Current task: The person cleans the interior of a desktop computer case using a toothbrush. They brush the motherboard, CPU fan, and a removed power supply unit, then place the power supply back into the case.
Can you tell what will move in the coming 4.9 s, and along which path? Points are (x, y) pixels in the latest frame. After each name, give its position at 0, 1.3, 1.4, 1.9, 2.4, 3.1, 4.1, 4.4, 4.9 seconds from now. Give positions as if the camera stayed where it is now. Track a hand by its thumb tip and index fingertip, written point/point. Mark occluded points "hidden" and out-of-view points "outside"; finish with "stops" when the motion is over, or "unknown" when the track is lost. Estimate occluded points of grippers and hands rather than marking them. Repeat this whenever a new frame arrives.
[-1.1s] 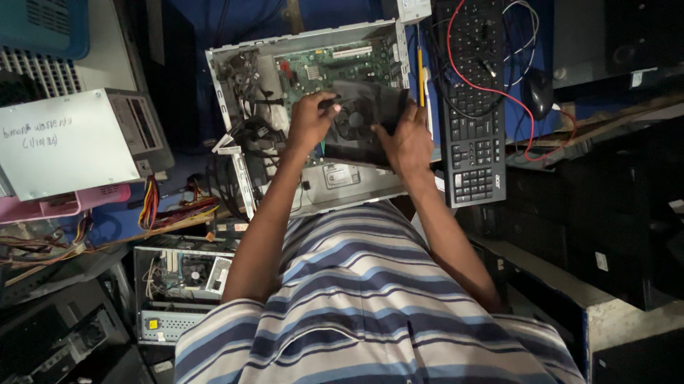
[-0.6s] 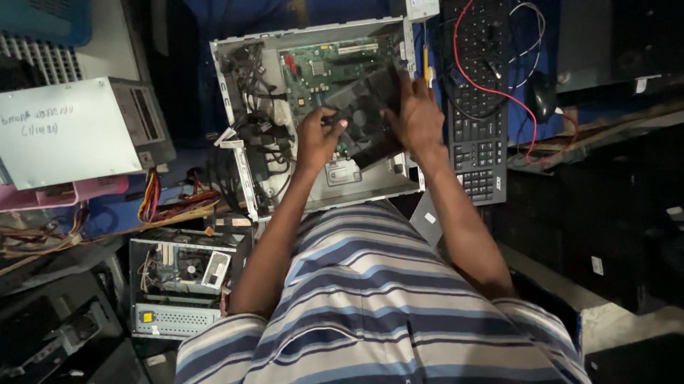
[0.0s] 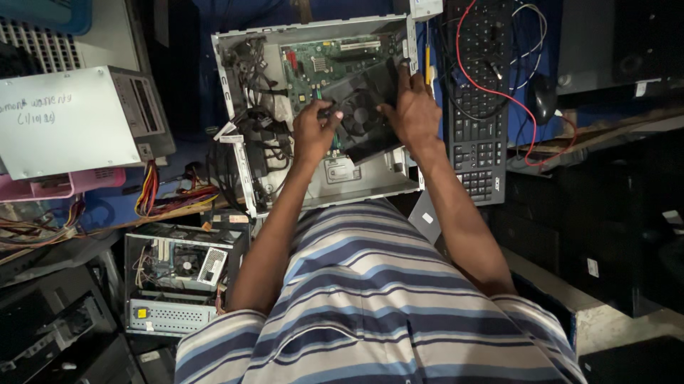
left hand: (340, 115)/(328, 105) (338, 113)/(330, 102) (338, 111)/(329, 100) (341, 113)/(331, 102) (342, 110)/(333, 100) (342, 112)/(334, 100) (347, 116)/(336, 109) (345, 110)/(337, 99) (344, 107)/(338, 94)
right hand: (381, 110)/(406, 64) (380, 112)/(404, 67) (380, 112)/(404, 68) (382, 109)/(406, 63) (384, 114)/(412, 71) (385, 116)/(414, 73) (386, 109)/(408, 62) (385, 114)/(415, 74) (386, 117)/(422, 79)

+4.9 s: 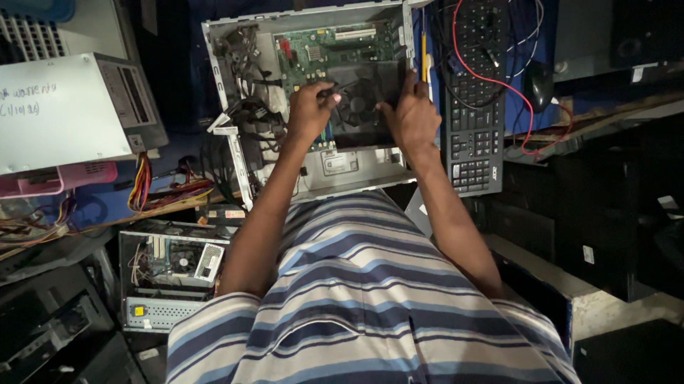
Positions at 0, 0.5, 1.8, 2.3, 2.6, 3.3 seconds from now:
left hand: (337, 98)/(331, 86) (339, 101)/(332, 89) (340, 116)/(323, 108) (340, 108)/(327, 108) (342, 109)/(328, 110) (350, 123)/(328, 102)
right hand: (380, 108)/(416, 68) (380, 105)/(412, 61) (385, 102)/(400, 88) (390, 86)/(404, 93) (394, 85)/(406, 96) (383, 118)/(391, 100)

